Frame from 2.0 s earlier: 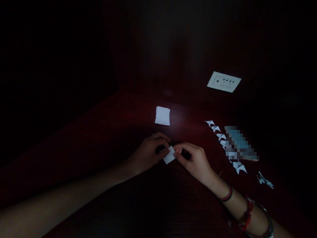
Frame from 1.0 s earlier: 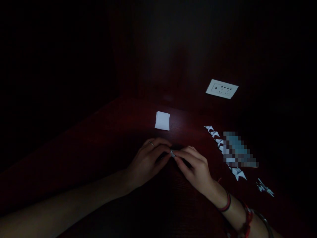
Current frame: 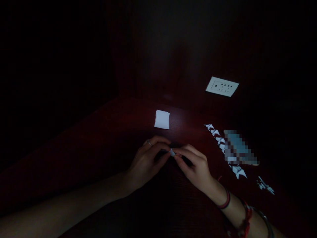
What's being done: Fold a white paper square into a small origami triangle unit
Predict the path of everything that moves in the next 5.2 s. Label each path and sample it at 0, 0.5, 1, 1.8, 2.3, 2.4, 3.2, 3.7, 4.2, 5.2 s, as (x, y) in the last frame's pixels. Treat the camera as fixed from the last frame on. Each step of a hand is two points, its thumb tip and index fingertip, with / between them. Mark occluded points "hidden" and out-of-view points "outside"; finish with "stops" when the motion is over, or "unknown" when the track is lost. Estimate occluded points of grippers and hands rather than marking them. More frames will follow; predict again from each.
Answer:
left hand: (168, 153)/(171, 151) (169, 153)/(171, 152) (169, 156)/(170, 153) (171, 157)/(172, 157) (170, 155)/(172, 157) (170, 154)/(171, 155) (169, 155)/(172, 156) (169, 158)/(173, 158) (167, 155)/(171, 155) (168, 152)/(170, 152)
right hand: (178, 157)/(171, 152) (178, 157)/(174, 150) (180, 156)/(177, 159) (180, 155)/(179, 159) (178, 155)/(178, 160) (177, 156)/(178, 159) (176, 158)/(175, 157) (175, 159)/(173, 158) (181, 155)/(178, 156) (179, 157)/(175, 157)

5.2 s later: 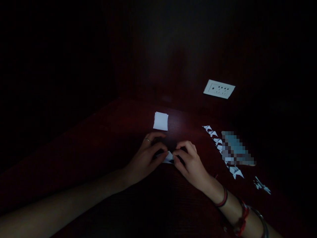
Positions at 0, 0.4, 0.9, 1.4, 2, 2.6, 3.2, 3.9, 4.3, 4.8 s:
small white origami paper: (169, 158) (170, 159) (163, 150) (169, 158) (170, 161) (170, 161) (171, 159) (169, 158) (169, 158) (172, 155)
left hand: (166, 152)/(167, 153) (167, 156)/(170, 157) (158, 143)/(159, 146) (166, 153)/(167, 155) (165, 157)/(167, 159) (164, 156)/(165, 159) (166, 154)/(169, 156) (163, 153)/(166, 155) (164, 153)/(165, 154) (166, 164)/(170, 161)
right hand: (176, 158)/(172, 158) (175, 159)/(171, 158) (183, 152)/(179, 151) (177, 157)/(175, 158) (178, 155)/(175, 158) (177, 156)/(175, 158) (175, 157)/(173, 157) (181, 156)/(178, 156) (178, 155)/(176, 156) (179, 157)/(176, 149)

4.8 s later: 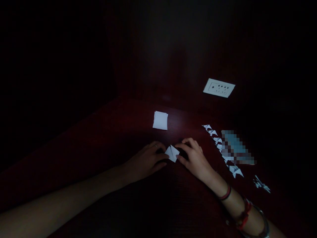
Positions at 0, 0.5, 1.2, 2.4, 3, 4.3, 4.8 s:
small white origami paper: (172, 153) (170, 158) (170, 157) (171, 160) (172, 158) stops
left hand: (166, 163)/(170, 160) (164, 159)/(169, 154) (158, 165)/(171, 166) (158, 165)/(167, 167) (165, 168)/(174, 165) (162, 168)/(174, 165) (162, 167)/(174, 164)
right hand: (179, 156)/(176, 148) (175, 163)/(175, 162) (178, 166)/(171, 166) (185, 169)/(176, 167) (183, 171)/(175, 165) (185, 160)/(179, 153) (174, 153)/(173, 154)

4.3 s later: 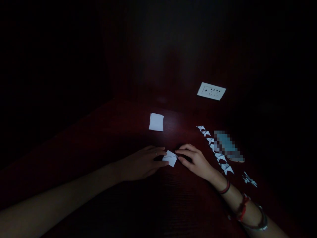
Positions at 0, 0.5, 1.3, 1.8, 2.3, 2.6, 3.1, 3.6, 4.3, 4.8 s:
small white origami paper: (170, 158) (169, 157) (169, 153) (168, 154) (167, 154) (167, 155) (167, 155) (167, 154) (173, 154) (171, 150)
left hand: (158, 167)/(170, 164) (158, 166)/(170, 163) (159, 163)/(168, 162) (154, 161)/(165, 160) (151, 161)/(165, 161) (151, 160)/(165, 160) (150, 159)/(164, 159) (150, 158)/(164, 159) (153, 163)/(167, 163) (157, 163)/(169, 161)
right hand: (180, 159)/(174, 153) (170, 153)/(169, 154) (174, 148)/(173, 147) (174, 157)/(169, 151) (175, 157)/(171, 153) (176, 158)/(172, 155) (175, 158)/(172, 156) (175, 158)/(172, 156) (178, 144)/(176, 144) (177, 144)/(179, 137)

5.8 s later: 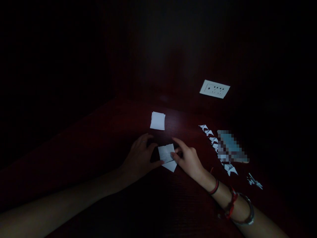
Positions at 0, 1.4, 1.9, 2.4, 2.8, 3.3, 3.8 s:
left hand: (162, 161)/(158, 147) (160, 160)/(159, 148) (160, 159)/(164, 155) (160, 160)/(169, 154) (162, 161)/(168, 155) (164, 160)/(169, 156) (165, 159)/(168, 152)
right hand: (174, 154)/(172, 138) (173, 157)/(171, 142) (175, 157)/(172, 142) (175, 158)/(172, 142) (174, 158)/(172, 142) (174, 160)/(170, 148) (174, 161)/(170, 150)

